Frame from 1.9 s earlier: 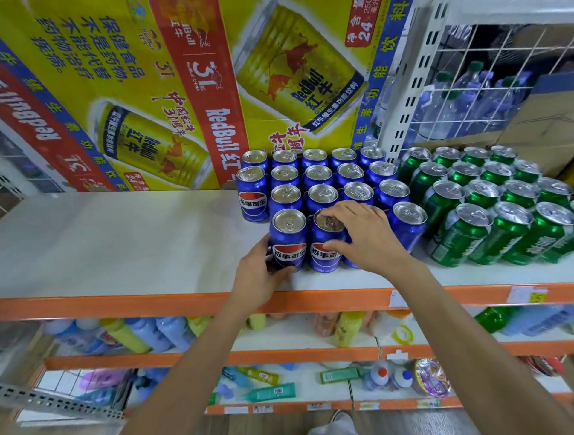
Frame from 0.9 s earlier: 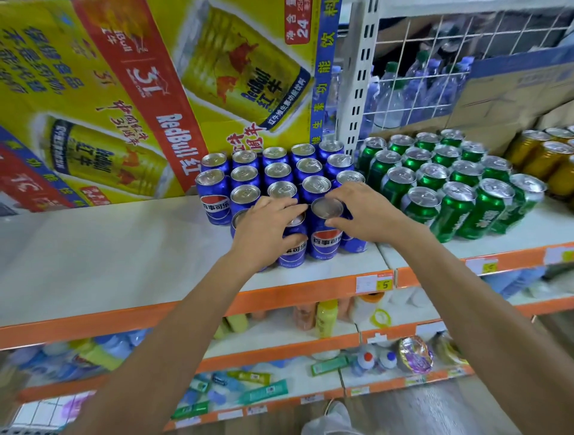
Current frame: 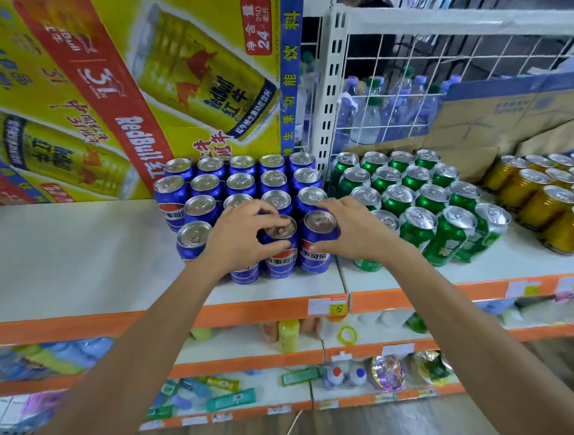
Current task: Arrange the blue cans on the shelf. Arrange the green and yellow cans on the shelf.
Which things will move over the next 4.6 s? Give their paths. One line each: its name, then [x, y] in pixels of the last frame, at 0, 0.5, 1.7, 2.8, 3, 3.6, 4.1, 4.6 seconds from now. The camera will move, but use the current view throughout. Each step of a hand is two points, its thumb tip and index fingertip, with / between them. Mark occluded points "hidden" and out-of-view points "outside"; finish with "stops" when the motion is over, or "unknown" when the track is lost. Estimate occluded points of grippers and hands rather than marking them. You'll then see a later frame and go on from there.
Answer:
blue Pepsi can: [244, 262] [244, 262] [241, 252] stops
green Sprite can: [415, 231] [415, 231] [415, 231] [415, 231] [415, 231] [415, 231] [409, 237] [404, 238]
left hand: [289, 239]/[288, 222] [291, 239]/[289, 222] [241, 275]/[241, 212] [232, 263]/[219, 206] [272, 257]/[269, 218] [296, 246]/[300, 210] [375, 248]/[382, 209] [387, 254]/[362, 207]
right hand: [310, 246]/[313, 204] [321, 249]/[301, 210] [300, 254]/[292, 210] [258, 253]/[251, 208] [312, 234]/[303, 205] [316, 240]/[315, 214] [428, 237]/[416, 218] [421, 254]/[414, 217]

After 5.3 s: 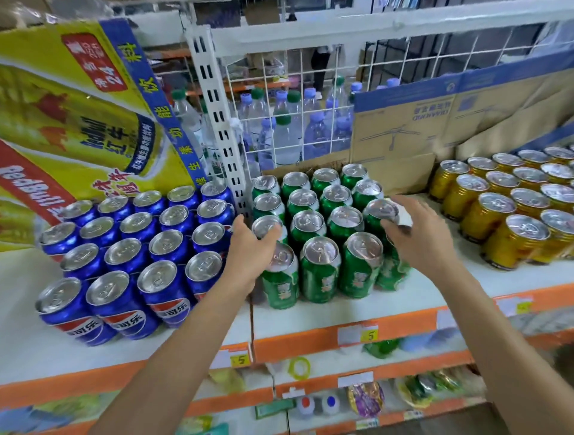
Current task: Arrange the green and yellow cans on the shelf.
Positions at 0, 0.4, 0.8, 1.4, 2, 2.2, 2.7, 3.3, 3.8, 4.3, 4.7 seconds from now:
green Sprite can: [280, 276] [280, 276] [280, 276] [280, 276] [281, 274] [280, 274] [290, 264] [290, 264] [281, 273] stops
green Sprite can: [320, 269] [320, 269] [320, 269] [320, 269] [316, 273] [315, 272] [309, 263] [315, 268] [319, 272] stops
left hand: [276, 221]/[239, 210] [282, 224]/[265, 223] [267, 191]/[241, 204] [277, 189]/[245, 189] [292, 322]/[288, 242] [281, 316]/[287, 244] [361, 299]/[355, 228] [375, 285]/[365, 203] [297, 300]/[251, 253] [296, 299]/[269, 273] [294, 300]/[262, 272]
right hand: [384, 223]/[387, 200] [368, 222]/[381, 196] [367, 178]/[375, 180] [349, 183]/[357, 167] [333, 301]/[315, 241] [329, 292]/[314, 238] [394, 272]/[376, 213] [385, 289]/[373, 224] [307, 266]/[289, 229] [317, 272]/[303, 230] [311, 272]/[307, 230]

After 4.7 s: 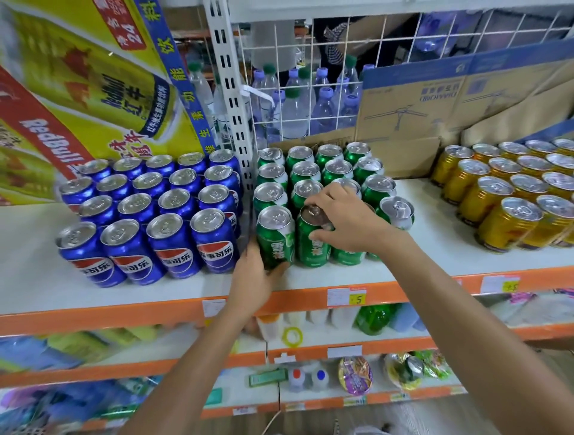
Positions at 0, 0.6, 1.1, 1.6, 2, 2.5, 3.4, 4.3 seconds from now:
green Sprite can: [393, 218] [393, 218] [393, 218] [393, 226] [391, 228] [390, 227] [390, 227] [396, 229]
left hand: [289, 261]/[261, 235] [327, 215]/[326, 211] [333, 230]/[325, 214] [364, 222]/[358, 195] [376, 225]/[366, 200] [377, 224]/[369, 198] [377, 225]/[368, 198] [412, 216]/[391, 196]
right hand: [306, 233]/[305, 196] [357, 231]/[335, 198] [369, 225]/[334, 203] [392, 209]/[372, 179] [398, 226]/[379, 186] [389, 231]/[386, 191] [392, 228]/[388, 186] [448, 237]/[438, 208]

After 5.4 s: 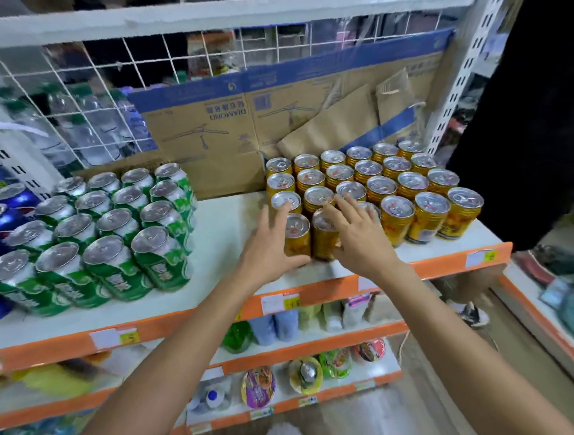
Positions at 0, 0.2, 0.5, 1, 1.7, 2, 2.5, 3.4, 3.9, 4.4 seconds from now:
left hand: [309, 256]/[287, 201] [315, 244]/[288, 192] [292, 180]/[264, 184] [297, 186]/[281, 187] [299, 184]/[282, 186] [297, 148]/[276, 169] [291, 163]/[282, 178] [338, 255]/[319, 210] [391, 235]/[378, 176] [443, 230]/[428, 177]
right hand: [334, 242]/[323, 198] [328, 239]/[324, 198] [368, 197]/[374, 169] [436, 169]/[448, 147] [439, 176]/[432, 173] [424, 148]/[421, 147] [409, 156]/[416, 150] [350, 237]/[331, 186] [399, 232]/[394, 174] [445, 225]/[438, 174]

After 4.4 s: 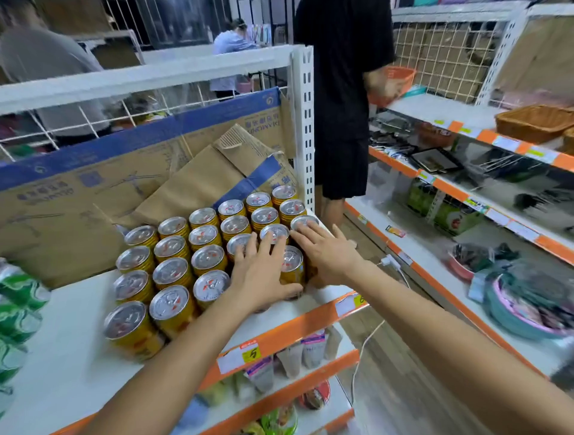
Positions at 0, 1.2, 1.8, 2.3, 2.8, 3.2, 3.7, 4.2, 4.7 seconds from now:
gold Red Bull can: [133, 330] [145, 325] [144, 326] [138, 329] [144, 330] [144, 330] [143, 331] [128, 325] [128, 325]
gold Red Bull can: [175, 311] [180, 314] [171, 328] [168, 320] [168, 325] stops
left hand: [302, 283]/[283, 229] [171, 320]/[135, 273] [151, 357]/[132, 325] [136, 341]/[112, 303] [144, 335]/[140, 301] [145, 337]/[140, 303] [145, 338]/[140, 303] [185, 317]/[182, 285] [194, 313]/[191, 278]
right hand: [306, 277]/[292, 225] [182, 313]/[164, 276] [129, 335]/[129, 311] [168, 321]/[145, 288] [160, 327]/[157, 292] [155, 325]/[164, 282] [165, 325]/[153, 283] [211, 312]/[194, 282] [199, 303]/[211, 268]

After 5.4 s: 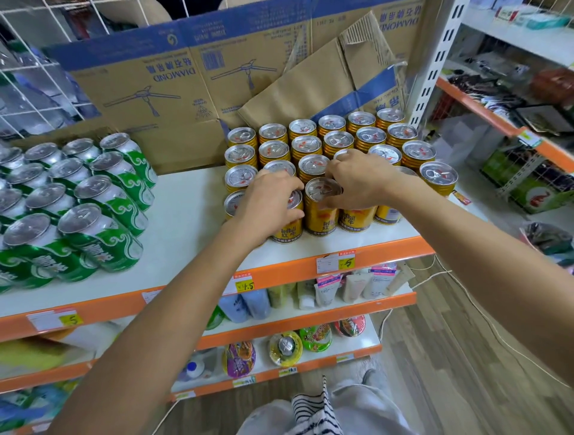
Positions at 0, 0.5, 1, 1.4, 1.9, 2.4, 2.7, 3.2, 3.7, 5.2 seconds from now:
gold Red Bull can: [356, 211] [356, 211] [367, 199] [367, 197] [365, 199] [368, 198] [367, 197] [371, 200] [369, 201] [369, 209]
gold Red Bull can: [388, 207] [388, 207] [388, 207] [388, 207] [388, 207] [388, 207] [388, 207] [405, 191] [405, 192] [410, 193]
gold Red Bull can: [437, 179] [437, 179] [437, 179] [437, 179] [437, 179] [437, 179] [437, 179] [437, 179] [437, 179] [448, 189]
left hand: [305, 211]/[301, 181] [304, 212]/[301, 183] [336, 206]/[315, 180] [332, 209]/[316, 172] [333, 209]/[319, 171] [333, 208]/[319, 171] [332, 208]/[318, 171] [379, 197]/[376, 172] [376, 199]/[373, 176] [409, 194]/[397, 187]
right hand: [315, 202]/[329, 172] [315, 201]/[329, 171] [351, 196]/[356, 179] [357, 199]/[347, 178] [368, 194]/[348, 184] [367, 197]/[338, 176] [369, 194]/[338, 178] [396, 189]/[393, 168] [396, 192]/[391, 165] [440, 188]/[423, 175]

